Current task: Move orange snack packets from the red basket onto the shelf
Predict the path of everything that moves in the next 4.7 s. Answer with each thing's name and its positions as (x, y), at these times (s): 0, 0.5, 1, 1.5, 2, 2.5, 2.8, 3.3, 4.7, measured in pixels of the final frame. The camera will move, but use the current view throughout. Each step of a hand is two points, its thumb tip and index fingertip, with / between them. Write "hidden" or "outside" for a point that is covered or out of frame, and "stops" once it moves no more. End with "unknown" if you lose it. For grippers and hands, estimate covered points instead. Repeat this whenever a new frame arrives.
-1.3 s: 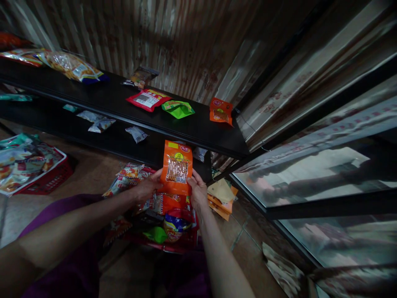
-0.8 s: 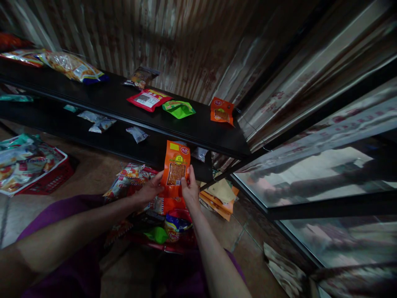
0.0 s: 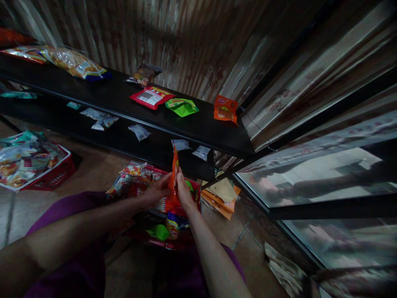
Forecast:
orange snack packet: (174, 175) (179, 173) (178, 174) (175, 172) (174, 170) (171, 170) (172, 173) (181, 178) (234, 109)
left hand: (173, 193)/(178, 172) (176, 189)/(178, 177) (165, 178)/(164, 174) (162, 181)/(166, 178) (159, 180)/(163, 178) (159, 182)/(160, 180) (162, 187)/(161, 187) (168, 191)/(170, 193) (221, 115)/(223, 114)
right hand: (178, 173)/(175, 167) (181, 174)/(175, 174) (183, 176)/(183, 176) (180, 177)/(179, 175) (178, 187)/(179, 172) (179, 190)/(177, 171) (181, 193)/(178, 175) (191, 196)/(188, 181) unknown

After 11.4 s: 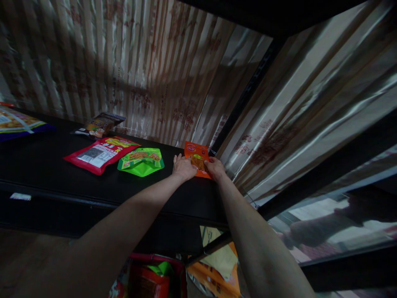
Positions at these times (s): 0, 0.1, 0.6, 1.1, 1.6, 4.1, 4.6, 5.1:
orange snack packet: (149, 284) (149, 284) (149, 284) (149, 284) (149, 284) outside (148, 297) (167, 275)
left hand: (195, 166)/(191, 160) (195, 166)/(191, 160) (194, 166)/(190, 163) (194, 164)/(192, 159) (142, 289)/(155, 273) outside outside outside
right hand: (205, 161)/(206, 159) (205, 161)/(207, 159) (205, 161)/(207, 159) (205, 160)/(206, 156) (179, 260)/(172, 240) outside (159, 285)/(160, 289) (185, 281)/(187, 278)

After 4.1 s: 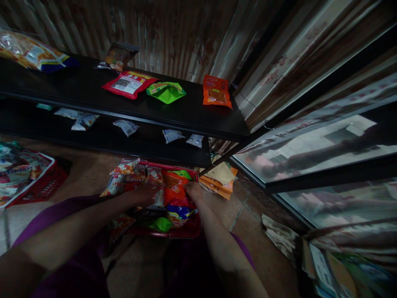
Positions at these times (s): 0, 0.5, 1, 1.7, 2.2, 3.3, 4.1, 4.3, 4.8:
orange snack packet: (176, 190) (176, 189) (187, 178) (176, 165) (172, 168) (168, 168) (165, 161) (164, 162) (168, 159)
left hand: (153, 202)/(160, 189) (153, 201)/(163, 189) (159, 196)/(164, 189) (163, 166)/(163, 164) (159, 162)/(160, 160) (156, 157)/(158, 156) (156, 165)/(158, 160) (156, 163)/(158, 160) (161, 177)/(163, 168)
right hand: (185, 185)/(185, 187) (184, 178)/(184, 180) (202, 173)/(203, 173) (187, 176)/(192, 177) (185, 170)/(182, 165) (182, 167)/(178, 165) (182, 167)/(179, 165) (181, 166)/(178, 163) (184, 165)/(182, 163)

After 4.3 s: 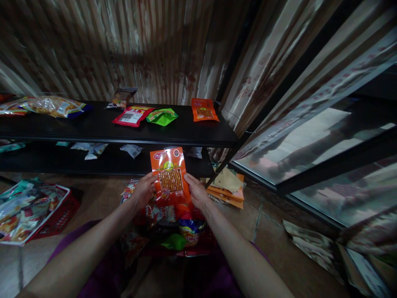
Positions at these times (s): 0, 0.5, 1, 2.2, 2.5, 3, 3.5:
orange snack packet: (169, 177) (173, 175) (170, 172) (163, 192) (157, 199) (165, 181) (164, 183)
left hand: (161, 177)/(163, 173) (167, 188)/(168, 180) (163, 184)/(164, 174) (145, 165)/(144, 158) (148, 173)/(147, 170) (148, 170)/(145, 163) (153, 165)/(152, 162)
right hand: (183, 176)/(181, 174) (186, 175)/(184, 174) (183, 187)/(180, 171) (182, 204)/(172, 184) (179, 204)/(170, 187) (184, 185)/(183, 180) (179, 191)/(171, 187)

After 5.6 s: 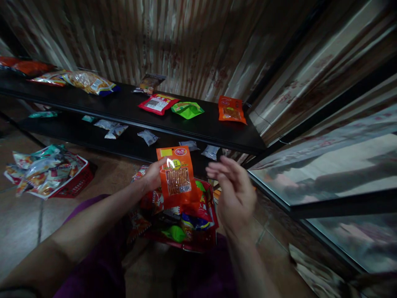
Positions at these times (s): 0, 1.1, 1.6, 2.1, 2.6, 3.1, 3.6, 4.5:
orange snack packet: (177, 177) (190, 189) (191, 186) (187, 178) (182, 170) (183, 171) (184, 171) (188, 173)
left hand: (168, 159)/(180, 165) (179, 181)/(179, 180) (181, 184)/(183, 182) (176, 177)/(179, 175) (172, 173)/(175, 169) (176, 173)/(178, 169) (180, 176)/(182, 172) (186, 185)/(189, 182)

